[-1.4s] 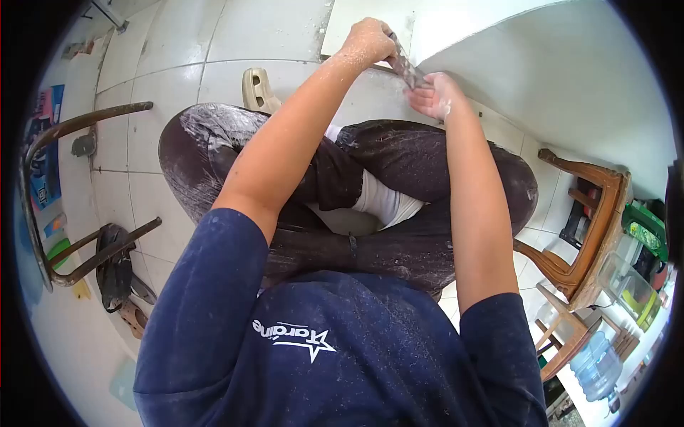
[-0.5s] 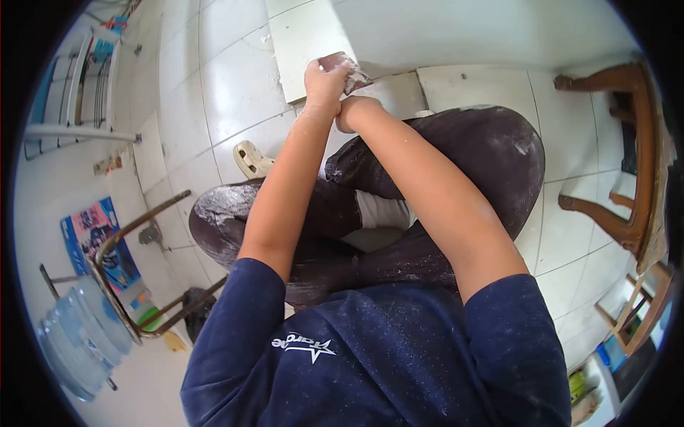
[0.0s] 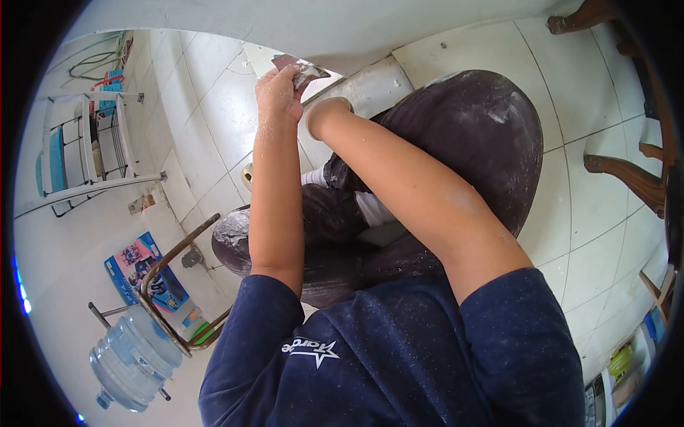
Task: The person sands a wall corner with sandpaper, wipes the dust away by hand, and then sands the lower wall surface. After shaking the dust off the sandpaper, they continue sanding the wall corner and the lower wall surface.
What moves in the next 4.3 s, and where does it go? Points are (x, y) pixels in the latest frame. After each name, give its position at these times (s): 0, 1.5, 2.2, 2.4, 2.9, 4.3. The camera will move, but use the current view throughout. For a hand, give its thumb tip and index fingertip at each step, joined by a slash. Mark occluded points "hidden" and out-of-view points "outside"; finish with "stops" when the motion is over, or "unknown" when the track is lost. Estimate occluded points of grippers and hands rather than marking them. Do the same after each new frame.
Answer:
folded maroon sandpaper with blue backing: (301, 73) (326, 79) (323, 79) (325, 79) (329, 80) (309, 74)
left hand: (295, 67)/(297, 64) (319, 66)/(323, 62) (321, 72)/(323, 64) (328, 73)/(329, 62) (332, 76)/(332, 66) (312, 74)/(308, 61)

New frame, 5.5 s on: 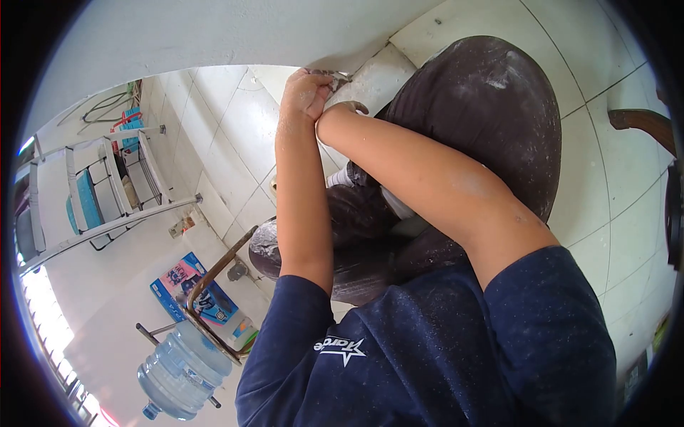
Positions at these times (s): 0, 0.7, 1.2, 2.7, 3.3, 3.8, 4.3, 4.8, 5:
folded maroon sandpaper with blue backing: (330, 78) (326, 80) (329, 80) (330, 73) (328, 73) (321, 70) (306, 64) (289, 65) (282, 65)
left hand: (325, 72)/(323, 61) (318, 79)/(320, 65) (328, 81)/(323, 67) (330, 79)/(324, 72) (324, 73)/(326, 68) (325, 76)/(326, 72) (324, 79)/(324, 70) (307, 86)/(310, 80) (294, 84)/(297, 76)
right hand: (335, 139)/(337, 134) (333, 139)/(332, 131) (337, 138)/(335, 129) (339, 131)/(339, 127) (350, 125)/(345, 122) (343, 129)/(339, 122) (338, 135)/(340, 124) (335, 137)/(327, 121) (350, 125)/(345, 117)

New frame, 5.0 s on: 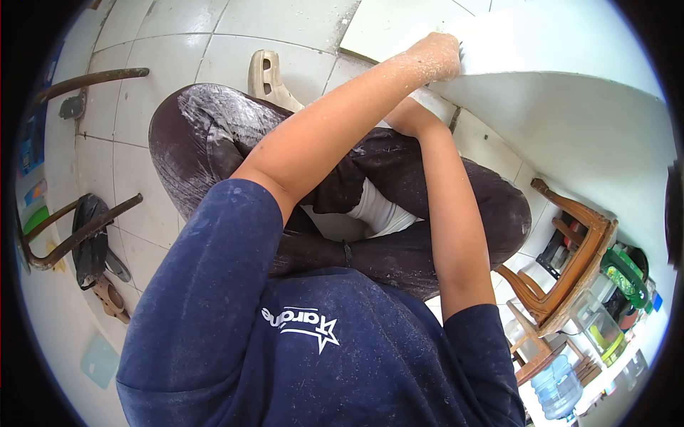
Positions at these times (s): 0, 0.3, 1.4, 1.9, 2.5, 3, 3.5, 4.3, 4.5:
folded maroon sandpaper with blue backing: (458, 49) (448, 8) (461, 18) (461, 18) (468, 10) (456, 19) (452, 31) hidden hidden
left hand: (442, 63)/(442, 59) (445, 11)/(443, 11) (461, 17)/(453, 18) (451, 21)/(449, 22) (462, 8)/(462, 10) (455, 15)/(451, 14) (453, 13)/(448, 14) (451, 20)/(448, 17) (455, 20)/(453, 17)

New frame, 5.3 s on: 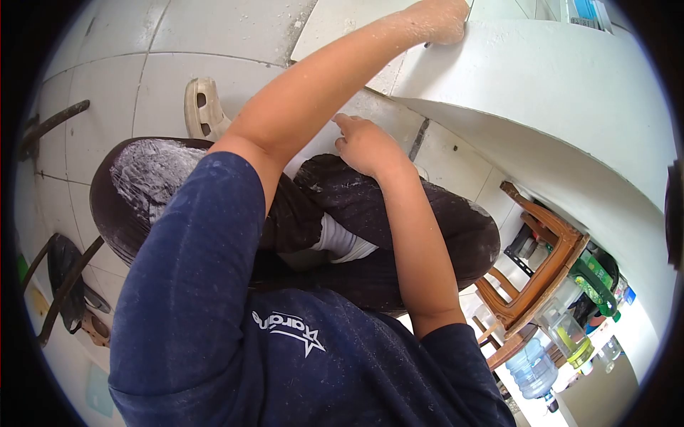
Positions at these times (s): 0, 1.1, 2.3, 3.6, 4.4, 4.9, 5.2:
folded maroon sandpaper with blue backing: (431, 44) (439, 17) (511, 17) (524, 45) (523, 29) (517, 30) (529, 56)
left hand: (449, 23)/(449, 17) (432, 20)/(438, 19) (497, 37)/(500, 36) (510, 65)/(511, 61) (544, 41)/(522, 25) (505, 49)/(503, 26) (513, 84)/(518, 64)
right hand: (343, 138)/(341, 126) (344, 143)/(339, 121) (340, 145)/(335, 127) (330, 135)/(322, 119) (336, 143)/(336, 129) (333, 140)/(324, 126) (328, 143)/(324, 121)

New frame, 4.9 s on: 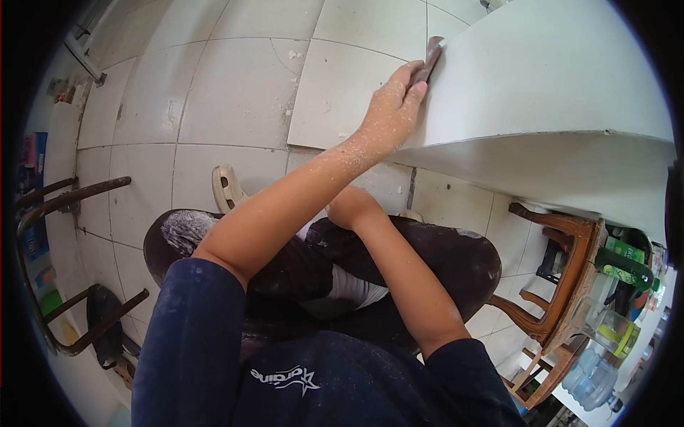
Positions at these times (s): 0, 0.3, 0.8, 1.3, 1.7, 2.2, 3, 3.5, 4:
folded maroon sandpaper with blue backing: (427, 63) (439, 81) (430, 81) (394, 62) (399, 88) (409, 87) (394, 77) (422, 81) (415, 91)
left hand: (421, 86)/(419, 65) (432, 112)/(436, 93) (419, 113)/(430, 97) (379, 56)/(385, 50) (419, 90)/(410, 89) (422, 98)/(410, 83) (399, 74)/(403, 74) (435, 96)/(396, 87) (445, 101)/(421, 84)
right hand: (333, 202)/(325, 192) (323, 204)/(318, 188) (325, 197)/(312, 178) (334, 204)/(332, 196) (332, 207)/(331, 194) (333, 208)/(335, 201) (335, 204)/(331, 195) (325, 194)/(311, 172) (327, 205)/(322, 185)

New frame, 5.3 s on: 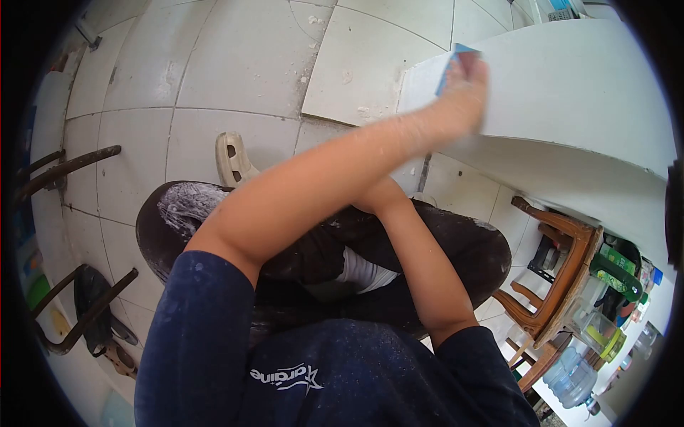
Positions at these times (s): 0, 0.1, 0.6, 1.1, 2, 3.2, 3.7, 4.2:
folded maroon sandpaper with blue backing: (460, 70) (439, 70) (460, 80) (431, 72) (451, 77) (487, 89) (493, 91) (494, 87)
left hand: (484, 70)/(465, 72) (467, 57)/(460, 74) (473, 100)/(460, 78) (444, 80)/(429, 84) (481, 91)/(462, 93) (498, 111)/(479, 106) (509, 112)/(479, 99) (506, 110)/(486, 88)
right hand: (334, 180)/(330, 158) (341, 187)/(341, 169) (330, 176)/(331, 154) (341, 181)/(342, 166) (343, 176)/(338, 159) (328, 168)/(321, 153) (335, 179)/(330, 160) (340, 174)/(331, 158)

